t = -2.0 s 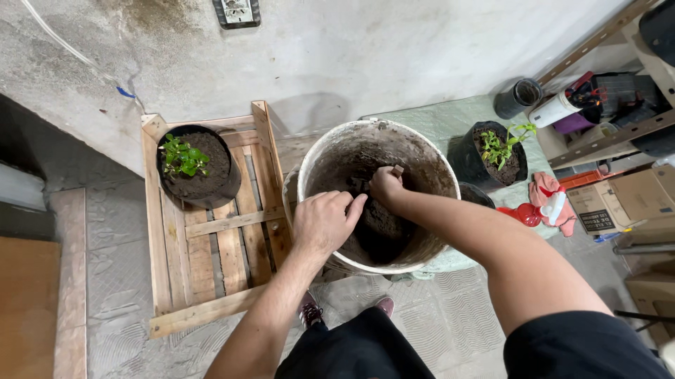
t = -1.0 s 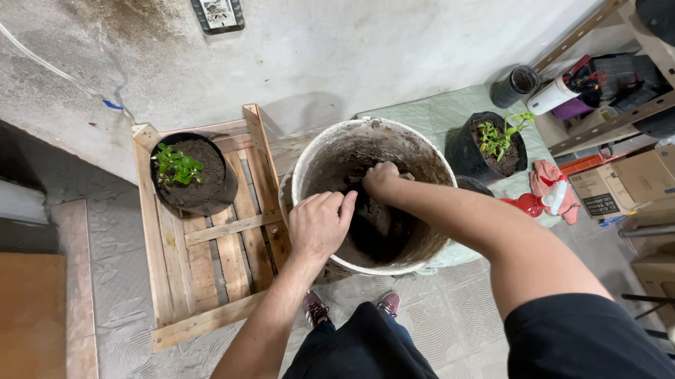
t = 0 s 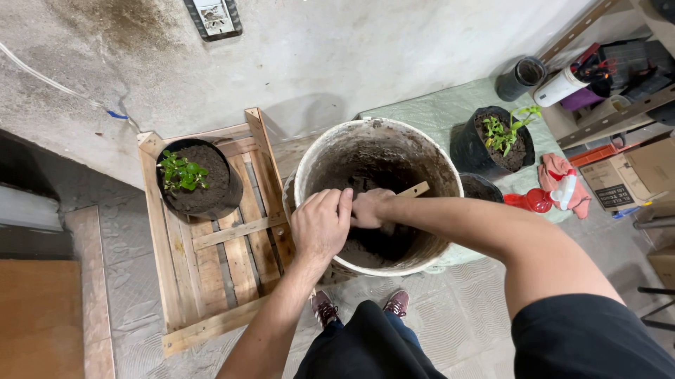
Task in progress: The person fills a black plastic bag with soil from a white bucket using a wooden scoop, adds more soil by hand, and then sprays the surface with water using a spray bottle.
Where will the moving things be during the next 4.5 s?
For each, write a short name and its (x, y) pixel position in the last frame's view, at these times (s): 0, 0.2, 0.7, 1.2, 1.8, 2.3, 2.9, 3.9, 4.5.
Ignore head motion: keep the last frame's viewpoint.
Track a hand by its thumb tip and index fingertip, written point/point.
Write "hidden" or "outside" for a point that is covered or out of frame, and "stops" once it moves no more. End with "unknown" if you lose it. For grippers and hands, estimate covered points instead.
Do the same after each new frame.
wooden scoop: (390, 200) (396, 196) (417, 202) (471, 186) (533, 202) (523, 204) (485, 193) (492, 182) (588, 185)
left hand: (350, 193)/(338, 215) (348, 193)/(344, 203) (360, 202)/(352, 190) (354, 201)/(344, 207) (338, 193)/(325, 212) (333, 189)/(326, 204) (339, 188)/(332, 208) (343, 189)/(339, 205) (342, 188)/(340, 206)
right hand: (347, 219)/(369, 221) (351, 215)/(379, 218) (381, 207)/(416, 215) (443, 193)/(462, 203) (515, 201)/(518, 205) (512, 208)/(490, 198) (482, 201)/(475, 205) (476, 192)/(451, 169) (573, 189)/(543, 179)

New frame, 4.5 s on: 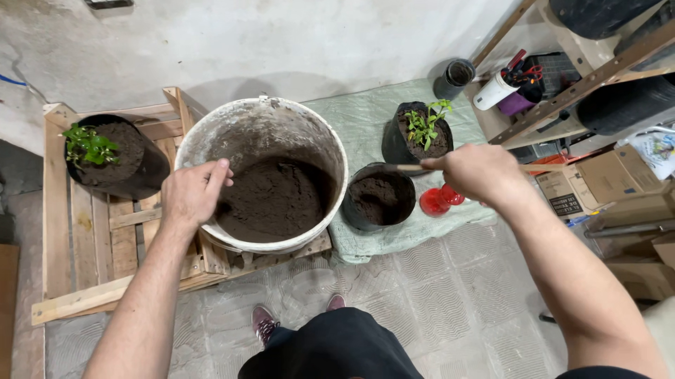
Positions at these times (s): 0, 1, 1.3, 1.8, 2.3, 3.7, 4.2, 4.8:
wooden scoop: (459, 168) (413, 182) (406, 184) (415, 183) (415, 183) (366, 162) (310, 160) (302, 167)
left hand: (224, 162)/(229, 181) (225, 160)/(227, 185) (225, 162)/(227, 184) (224, 161)/(227, 183) (224, 160)/(227, 184) (232, 159)/(236, 177) (229, 158)/(227, 183) (223, 163)/(217, 191)
right hand: (445, 171)/(424, 163) (401, 186)/(400, 191) (396, 188)/(394, 194) (404, 181)/(404, 185) (405, 190)/(398, 191) (354, 165)/(338, 157) (292, 160)/(298, 162) (283, 176)/(290, 178)

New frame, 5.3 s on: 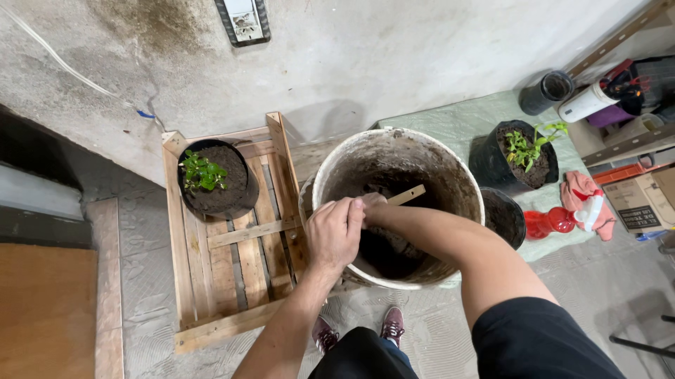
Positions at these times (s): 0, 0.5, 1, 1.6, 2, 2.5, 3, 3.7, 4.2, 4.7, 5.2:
wooden scoop: (388, 202) (407, 193) (448, 199) (470, 194) (558, 181) (556, 207) (544, 215) (516, 210) (511, 200) (498, 214) (509, 209)
left hand: (357, 201)/(360, 216) (356, 200)/(358, 193) (364, 202)/(362, 196) (366, 203)/(351, 220) (362, 204)/(348, 223) (358, 201)/(347, 219) (360, 201)/(352, 218) (361, 202)/(355, 220) stops
right hand: (361, 211)/(365, 215) (354, 209)/(375, 217) (407, 207)/(428, 223) (432, 205)/(448, 219) (502, 190)/(511, 202) (511, 204)/(525, 208) (528, 214)/(520, 218) (504, 218)/(502, 213) (493, 206)/(492, 206) (489, 231)/(481, 226) (485, 216)/(483, 212)

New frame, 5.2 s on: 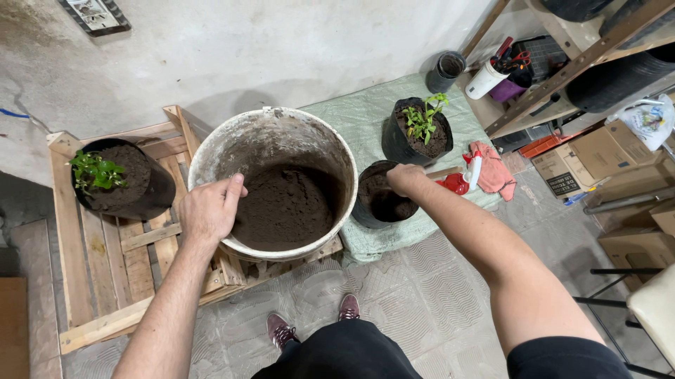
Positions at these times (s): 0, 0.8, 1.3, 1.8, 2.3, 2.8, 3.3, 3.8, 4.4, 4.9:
wooden scoop: (416, 180) (434, 164) (381, 172) (345, 160) (291, 164) (303, 180) (298, 204) (310, 164) (313, 186) (304, 169)
right hand: (395, 189)/(395, 186) (405, 183)/(418, 189) (365, 171)/(349, 150) (333, 165)/(323, 163) (287, 165)/(291, 162) (313, 183)/(315, 184) (303, 216)/(306, 209) (304, 181)/(307, 177) (282, 204)/(291, 198) (259, 197)/(282, 195)

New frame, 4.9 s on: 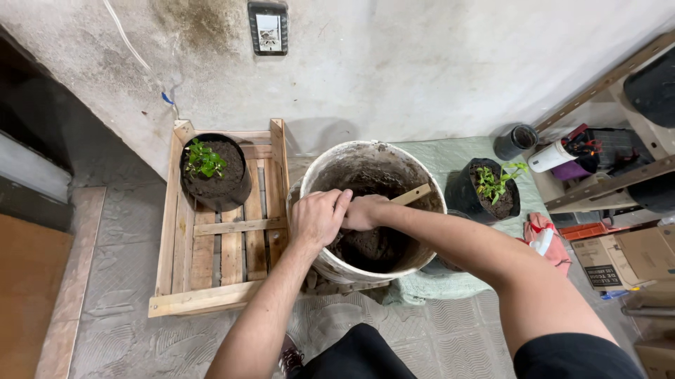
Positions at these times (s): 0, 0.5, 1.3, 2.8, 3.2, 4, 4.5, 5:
wooden scoop: (388, 206) (409, 206) (539, 216) (478, 241) (478, 224) (509, 186) (469, 223) (473, 217)
right hand: (342, 221)/(360, 224) (371, 210)/(391, 226) (495, 208)/(509, 225) (467, 259)/(459, 259) (463, 233)/(461, 238) (511, 207)/(493, 187) (458, 221)/(440, 199) (469, 211)/(463, 180)

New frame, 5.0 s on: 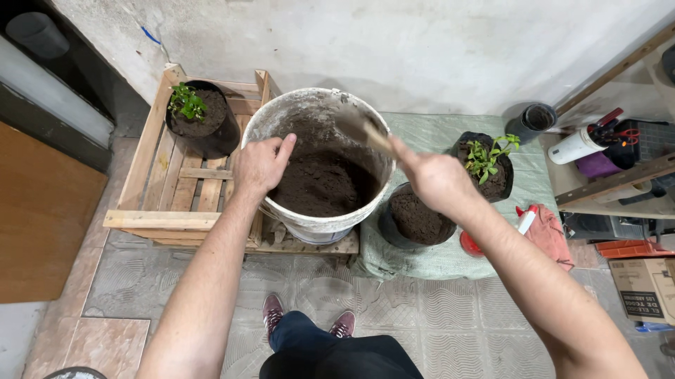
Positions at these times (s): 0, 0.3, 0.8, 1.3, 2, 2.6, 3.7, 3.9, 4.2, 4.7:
wooden scoop: (406, 163) (408, 181) (312, 174) (311, 143) (339, 168) (331, 167) (330, 139) (318, 120) (308, 107) (329, 88)
left hand: (291, 134)/(283, 161) (296, 138)/(285, 162) (334, 146)/(328, 163) (331, 154)/(327, 160) (340, 177)/(341, 176) (336, 198)/(332, 191) (332, 173)/(326, 166) (332, 152)/(321, 149) (329, 139)/(314, 138) (364, 119)/(340, 120)
right hand: (404, 158)/(395, 120) (400, 176)/(392, 151) (320, 169)/(314, 160) (379, 162)/(394, 149) (392, 169)/(408, 160) (396, 169)/(408, 159) (397, 175)/(411, 167) (397, 169)/(411, 163) (397, 169)/(412, 163) (438, 165)/(442, 160)

